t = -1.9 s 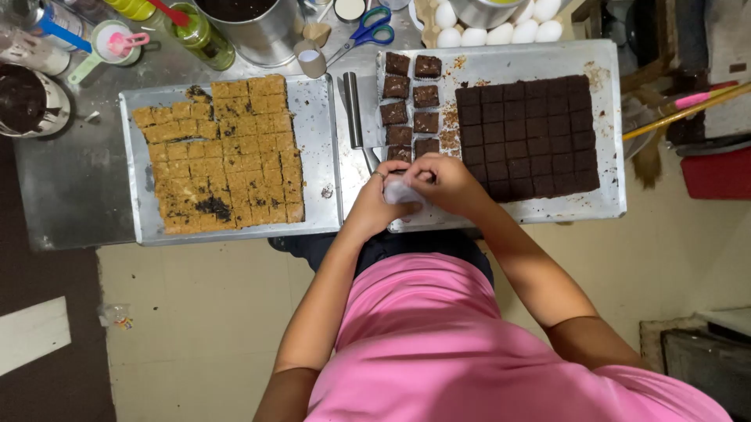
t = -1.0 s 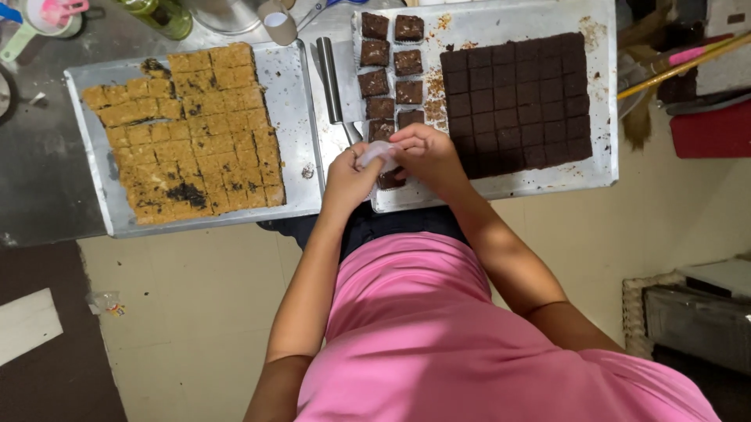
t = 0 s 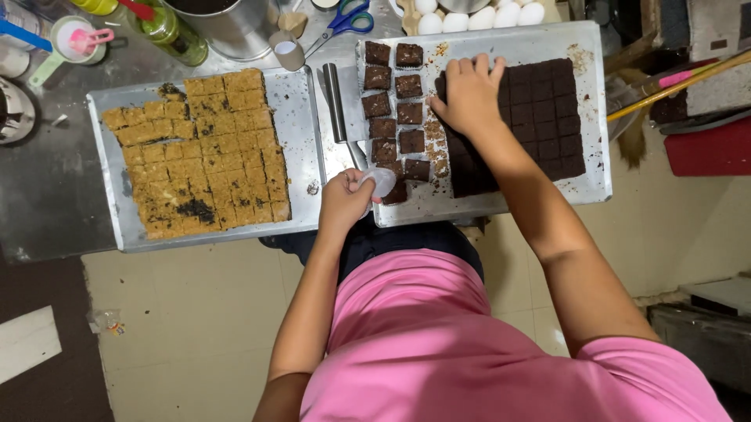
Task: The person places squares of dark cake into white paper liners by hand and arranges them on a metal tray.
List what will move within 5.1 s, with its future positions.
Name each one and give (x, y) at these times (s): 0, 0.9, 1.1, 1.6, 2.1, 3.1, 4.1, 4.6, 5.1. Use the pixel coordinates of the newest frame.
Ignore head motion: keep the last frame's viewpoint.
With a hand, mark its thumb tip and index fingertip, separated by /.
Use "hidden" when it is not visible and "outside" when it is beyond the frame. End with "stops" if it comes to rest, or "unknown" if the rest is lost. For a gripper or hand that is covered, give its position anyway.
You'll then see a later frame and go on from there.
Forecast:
dark cake square: (444, 84) (450, 95) (450, 97) (399, 186) (406, 168) (397, 188) (398, 173) (407, 173) (410, 180)
stack of white paper liners: (373, 184) (384, 184) (384, 182) (375, 171) (381, 177) (381, 206) (382, 222) (383, 230) (386, 200)
white paper liner: (383, 181) (392, 179) (392, 179) (388, 168) (391, 173) (396, 189) (398, 174) (407, 175) (411, 179)
left hand: (371, 180)/(373, 181) (378, 178)/(382, 184) (379, 177)/(381, 182) (385, 170)/(386, 163) (390, 179)/(391, 166) (378, 164)/(391, 155) (378, 169)/(388, 152) (405, 203)/(395, 152) (405, 204)/(405, 163)
right hand: (431, 100)/(454, 68) (442, 109)/(444, 85) (449, 112)/(448, 85) (410, 196)/(398, 169) (410, 178)/(404, 152) (403, 202)/(396, 155) (384, 176)/(402, 149) (393, 179)/(413, 133) (392, 185)/(411, 165)

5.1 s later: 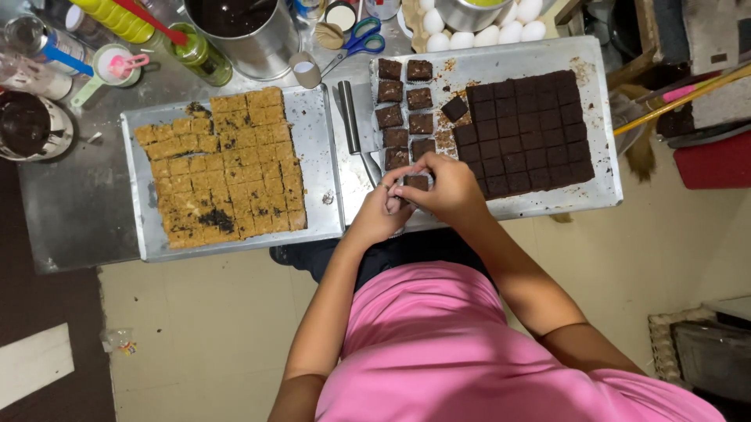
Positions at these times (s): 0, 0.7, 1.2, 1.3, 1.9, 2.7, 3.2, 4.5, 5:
dark cake square: (417, 184) (409, 189) (419, 201) (425, 202) (429, 194) stops
stack of white paper liners: (394, 205) (395, 224) (396, 237) (400, 238) (382, 204) (403, 197) (392, 194) (363, 189) (375, 185)
white paper liner: (418, 184) (409, 191) (421, 202) (428, 203) (430, 196) hidden hidden (428, 196) (428, 196)
white paper liner: hidden hidden hidden hidden hidden hidden (395, 188) (375, 187) (395, 188)
left hand: (412, 210)/(412, 170) (410, 207)/(408, 175) (419, 218)/(422, 191) (423, 221)/(425, 194) (373, 166)/(393, 172) (398, 201)/(413, 175) (393, 192)/(400, 184) (369, 183)/(367, 183) (388, 181)/(389, 173)
right hand: (400, 189)/(418, 171) (409, 190)/(414, 173) (424, 220)/(414, 180) (427, 223)/(416, 183) (424, 212)/(429, 185) (424, 193)/(427, 171) (401, 197)/(405, 181) (435, 120)/(454, 97) (432, 119)/(444, 92)

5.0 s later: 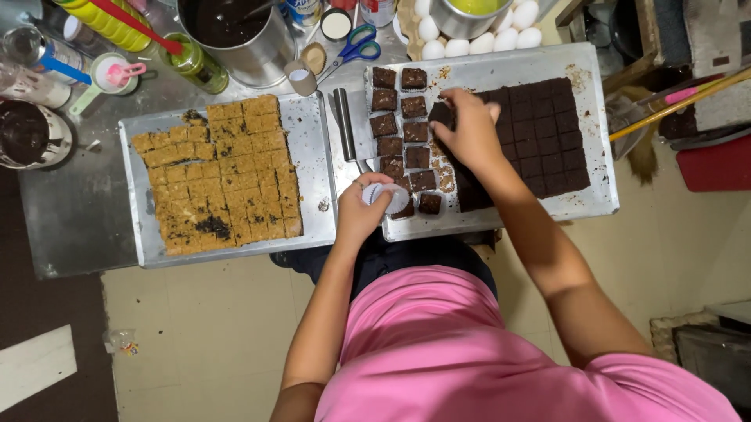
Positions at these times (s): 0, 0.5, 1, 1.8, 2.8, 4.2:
dark cake square: (441, 115) (435, 166) (453, 152) (434, 163) (415, 184) (414, 197)
stack of white paper liners: (375, 195) (384, 193) (391, 182) (390, 174) (388, 187) (393, 210)
white paper liner: (395, 198) (403, 194) (410, 183) (412, 170) (415, 182) (414, 197)
left hand: (389, 191)/(390, 183) (400, 188)/(400, 186) (403, 177)/(405, 153) (407, 166)/(403, 164) (403, 173)/(404, 171) (412, 216)/(408, 181)
right hand: (433, 129)/(444, 103) (450, 176)/(437, 151) (460, 161)/(451, 144) (444, 177)/(437, 148) (427, 202)/(417, 174) (419, 217)/(410, 188)

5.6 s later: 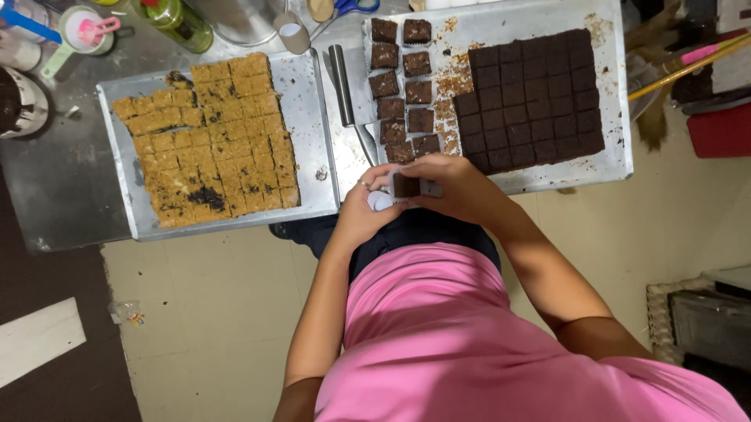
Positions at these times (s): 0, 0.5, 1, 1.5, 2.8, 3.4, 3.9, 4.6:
dark cake square: (406, 184) (489, 84) (464, 23) (461, 146) (433, 187) stops
dark cake square: (466, 104) (466, 104) (466, 104) (466, 104) (466, 104) (466, 104) (472, 111) (494, 143)
stack of white paper liners: (380, 200) (361, 197) (341, 202) (378, 206) (370, 197) (370, 198) (390, 196) (422, 167)
white paper liner: (407, 185) (486, 85) (462, 24) (459, 148) (433, 190) stops
left hand: (403, 207)/(396, 169) (383, 196)/(377, 177) (362, 200)/(357, 181) (396, 211)/(394, 202) (383, 196)/(379, 193) (373, 193)/(377, 169) (397, 195)/(404, 176) (429, 167)/(430, 164)
right hand: (413, 206)/(402, 173) (489, 100)/(496, 70) (464, 39)/(466, 7) (461, 161)/(457, 133) (455, 189)/(458, 163) (463, 117)/(467, 96) (466, 122)/(470, 98) (509, 135)/(510, 127)

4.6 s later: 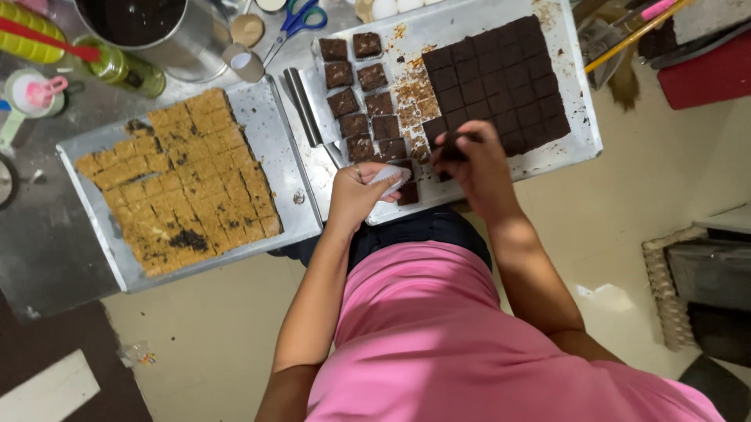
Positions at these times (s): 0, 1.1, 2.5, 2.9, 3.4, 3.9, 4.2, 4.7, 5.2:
dark cake square: (454, 147) (379, 167) (399, 143) (393, 168) (370, 181) (375, 173) (377, 178) (379, 176) (371, 176)
stack of white paper liners: (390, 178) (373, 198) (343, 183) (339, 183) (348, 184) (353, 187) (357, 186) (363, 180) (363, 190)
white paper liner: hidden (375, 196) (362, 168) (358, 178) (366, 177) (376, 173) (379, 176) stops
left hand: (396, 177)/(397, 174) (386, 202)/(375, 174) (353, 173)/(356, 167) (354, 174)/(347, 174) (359, 179)/(362, 164) (368, 178)/(371, 165) (368, 183)/(376, 162) (370, 191)/(382, 158) (378, 202)/(373, 154)
right hand: (468, 136)/(468, 128) (387, 196)/(381, 184) (420, 127)/(392, 116) (406, 184)/(388, 133) (382, 201)/(377, 167) (377, 192)/(373, 151) (385, 198)/(372, 162) (383, 195)/(376, 162) (374, 192)/(379, 158)

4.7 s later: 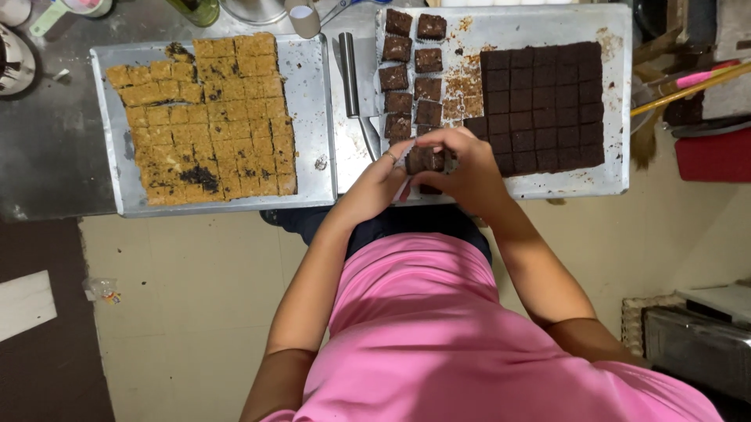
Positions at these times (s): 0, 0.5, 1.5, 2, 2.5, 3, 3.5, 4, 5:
dark cake square: (422, 159) (415, 158) (414, 165) (478, 115) (458, 45) stops
stack of white paper liners: (400, 162) (397, 172) (391, 190) (372, 188) (386, 201) (395, 182) (407, 168) (405, 171) (392, 185)
white paper liner: (425, 159) (426, 159) (415, 169) (475, 116) (455, 47) stops
left hand: (403, 174)/(424, 145) (410, 187)/(420, 138) (379, 151)/(417, 151) (377, 154)/(393, 159) (384, 187)/(402, 178) (394, 180)/(401, 160) (410, 163)/(406, 161) (409, 168)/(405, 149) (406, 160)/(404, 167)
right hand: (419, 181)/(422, 146) (410, 175)/(426, 143) (412, 205)/(406, 135) (476, 128)/(481, 91) (470, 53)/(461, 32) (430, 132)/(444, 101) (412, 179)/(416, 156) (427, 156)/(417, 163) (440, 147)/(430, 155)

